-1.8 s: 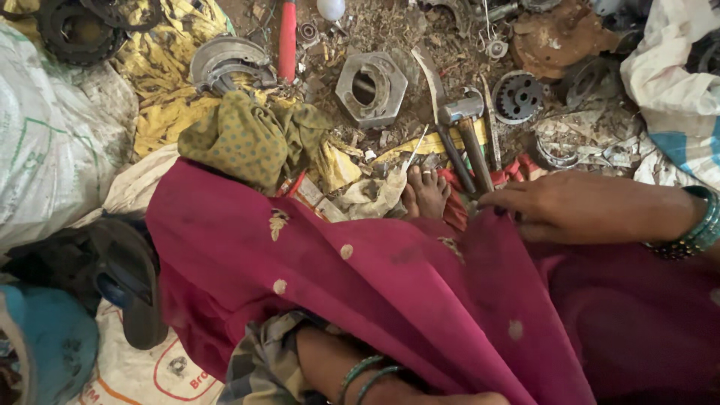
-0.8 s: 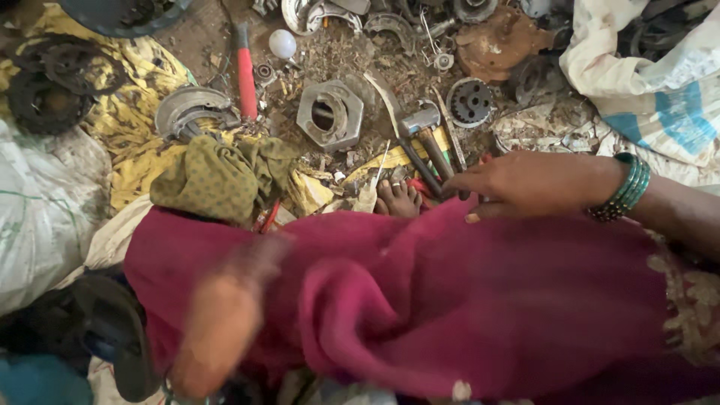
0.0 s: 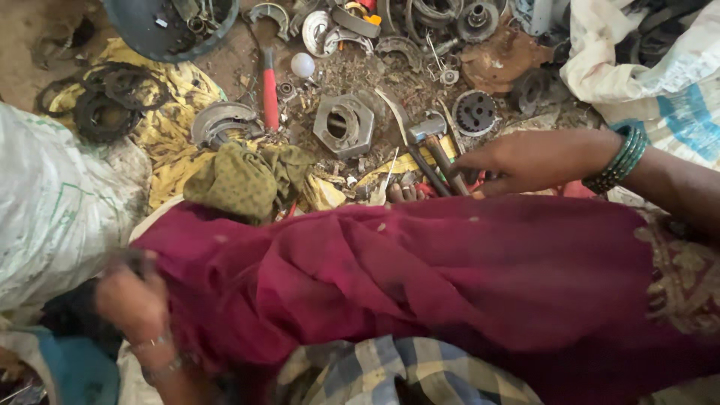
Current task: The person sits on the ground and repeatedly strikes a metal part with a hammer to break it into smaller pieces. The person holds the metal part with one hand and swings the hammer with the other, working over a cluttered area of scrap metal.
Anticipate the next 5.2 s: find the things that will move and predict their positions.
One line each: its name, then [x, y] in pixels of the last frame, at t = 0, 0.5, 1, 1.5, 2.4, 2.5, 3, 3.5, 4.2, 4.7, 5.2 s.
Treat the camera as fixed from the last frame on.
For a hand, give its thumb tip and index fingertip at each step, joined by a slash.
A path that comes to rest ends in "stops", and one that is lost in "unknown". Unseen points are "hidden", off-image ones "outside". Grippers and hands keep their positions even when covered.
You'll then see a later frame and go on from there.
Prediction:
wooden-handled hammer: [434, 146] [434, 146] [434, 146] [434, 146] [434, 146] [434, 146] [434, 146] [434, 146] [425, 135] [405, 115] [375, 126]
curved metal brake shoe: [352, 123] [352, 123] [352, 123] [352, 123] [352, 123] [352, 123] [339, 96] [339, 104] [343, 104] [337, 108] [339, 112]
left hand: [152, 256]/[140, 265] [277, 159]/[260, 157] [387, 236]/[384, 231] [370, 244]/[368, 238] [359, 229]/[358, 225] [360, 224]/[359, 221] [339, 110]/[334, 112] [348, 141]/[337, 129] [348, 141]/[344, 129] [345, 146]/[347, 134] [347, 146]/[349, 138]
right hand: [474, 204]/[447, 173] [490, 215]/[461, 185] [491, 237]/[462, 200] [502, 247]/[469, 212] [473, 193]/[441, 165] [470, 186]/[440, 164] [422, 172]/[417, 157] [437, 173]/[446, 152] [435, 158]/[439, 168] [413, 145]/[422, 151] [392, 151]/[403, 135]

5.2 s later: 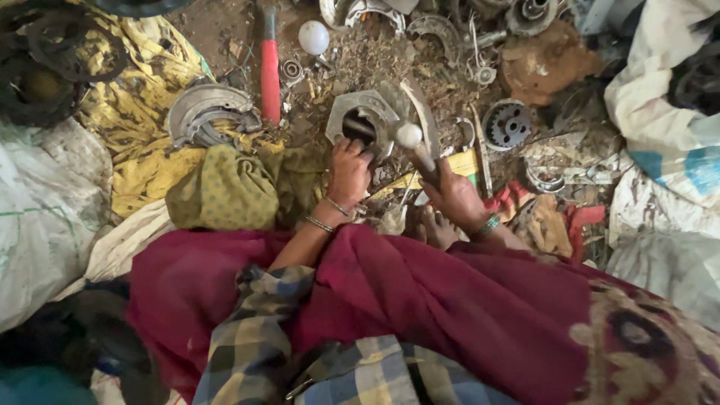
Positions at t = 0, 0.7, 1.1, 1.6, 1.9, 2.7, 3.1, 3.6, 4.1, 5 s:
wooden-handled hammer: [416, 152] [431, 155] [601, 128] [535, 122] [434, 158] [433, 155] [603, 125] [489, 123] [435, 144] [509, 167]
left hand: [371, 160]/[375, 149] [375, 164]/[376, 149] [383, 166]/[378, 150] [381, 162]/[377, 147] [372, 156]/[374, 142] [375, 163]/[376, 149] [377, 168]/[376, 153] [373, 167]/[375, 155] [373, 163]/[375, 150] [376, 152]/[368, 130]
right hand: [428, 179]/[443, 157] [440, 176]/[446, 174] [529, 162]/[518, 145] [518, 158]/[503, 152] [442, 176]/[450, 170] [449, 180]/[456, 173] [541, 163]/[530, 148] [481, 155]/[480, 155] [441, 179]/[441, 165] [495, 220]/[491, 199]

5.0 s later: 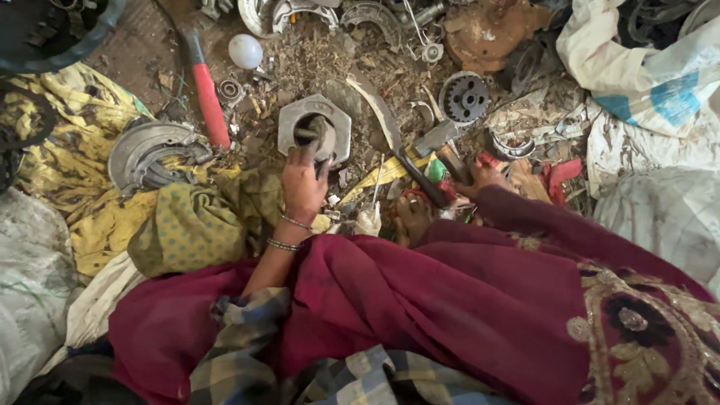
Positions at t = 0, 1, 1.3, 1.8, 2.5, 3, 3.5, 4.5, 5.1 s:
curved machete with black handle: [391, 135] [396, 140] [388, 135] [442, 71] [362, 129] [361, 128] [360, 125] [585, 83] [579, 79]
curved metal brake shoe: [322, 135] [332, 136] [336, 138] [341, 141] [337, 148] [339, 147] [336, 142] stops
right hand: [464, 199]/[456, 179] [422, 192]/[431, 188] [409, 187]/[411, 186] [416, 177]/[425, 163] [401, 180]/[416, 162] [403, 171]/[412, 162] [406, 174]/[418, 165] [441, 143]/[442, 134] [437, 151]/[444, 133]

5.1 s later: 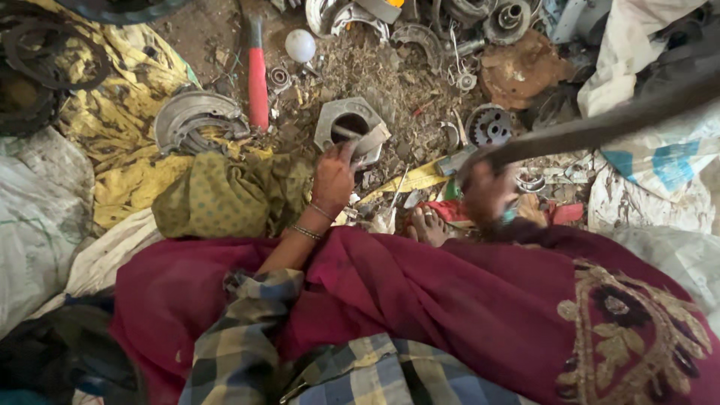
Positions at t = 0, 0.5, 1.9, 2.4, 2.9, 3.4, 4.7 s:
curved machete with black handle: [613, 124] [434, 94] [421, 131] stops
round toothed gear with holes: [488, 126] [488, 126] [488, 126] [488, 126] [488, 126] [506, 116] [490, 131]
small silver half-ring metal piece: [450, 132] [450, 132] [450, 132] [450, 132] [463, 125] [483, 117] [322, 104]
small dark round piece: hidden hidden [543, 171] [547, 168] [527, 150] [501, 127] [418, 185]
green-handled screwdriver: hidden hidden hidden [514, 139] hidden hidden [498, 171]
left hand: [352, 163]/[353, 138] [358, 162]/[352, 139] [366, 160]/[356, 132] [368, 160]/[360, 129] [371, 164]/[360, 130] [381, 165]/[365, 129] [313, 132]/[305, 123]
right hand: [462, 167]/[470, 152] [440, 167]/[452, 167] [428, 197]/[421, 190] [535, 169]/[543, 162] [464, 140]/[466, 123] [484, 126]/[483, 121] [414, 193]/[411, 188]

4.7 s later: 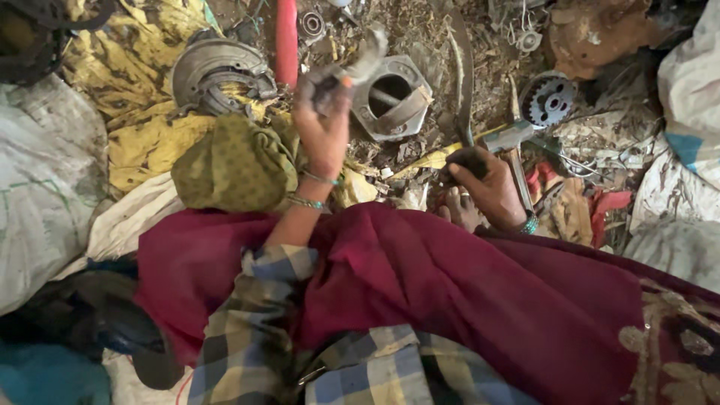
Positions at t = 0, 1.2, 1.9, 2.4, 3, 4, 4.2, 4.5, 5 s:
curved machete with black handle: [464, 90] [464, 90] [464, 90] [464, 90] [463, 101] [483, 66] [540, 44] [436, 94] [451, 96]
curved metal brake shoe: [402, 113] [402, 113] [402, 113] [402, 113] [409, 106] stops
small silver half-ring metal piece: [369, 54] [324, 66] [312, 57] [306, 43] [312, 44] stops
small dark round piece: [467, 164] [465, 175] [465, 175] [464, 185] hidden hidden hidden hidden hidden
left hand: [350, 86]/[342, 73] [301, 77]/[305, 73] [295, 74]/[299, 71] [311, 72]/[285, 56] [406, 131]/[394, 96] [405, 128]/[400, 98] stops
right hand: [454, 168]/[451, 161] [454, 178]/[450, 170] [456, 180]/[451, 173] [447, 189]/[447, 178] [471, 179]/[489, 163] [472, 162]/[479, 152] [490, 166]/[499, 158] [463, 176]/[475, 168] [460, 178]/[467, 168]

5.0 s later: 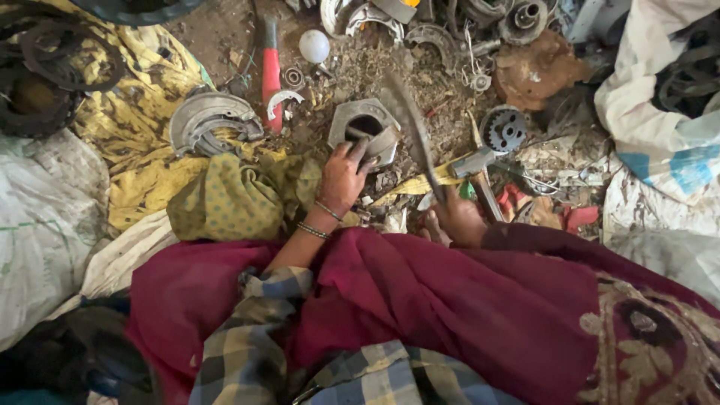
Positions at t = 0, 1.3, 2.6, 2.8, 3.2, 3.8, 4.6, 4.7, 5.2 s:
curved machete with black handle: [417, 133] [628, 96] [444, 113] [590, 88] [465, 74] [632, 118] [421, 110] [478, 71] [468, 77]
right hand: [433, 204]/[438, 194] [484, 168]/[489, 159] [450, 196]/[455, 187] [481, 179]/[488, 175] [458, 180]/[472, 173] [484, 167]/[490, 164] [439, 183]/[450, 179] [461, 169]/[468, 168] [460, 171]/[467, 170]

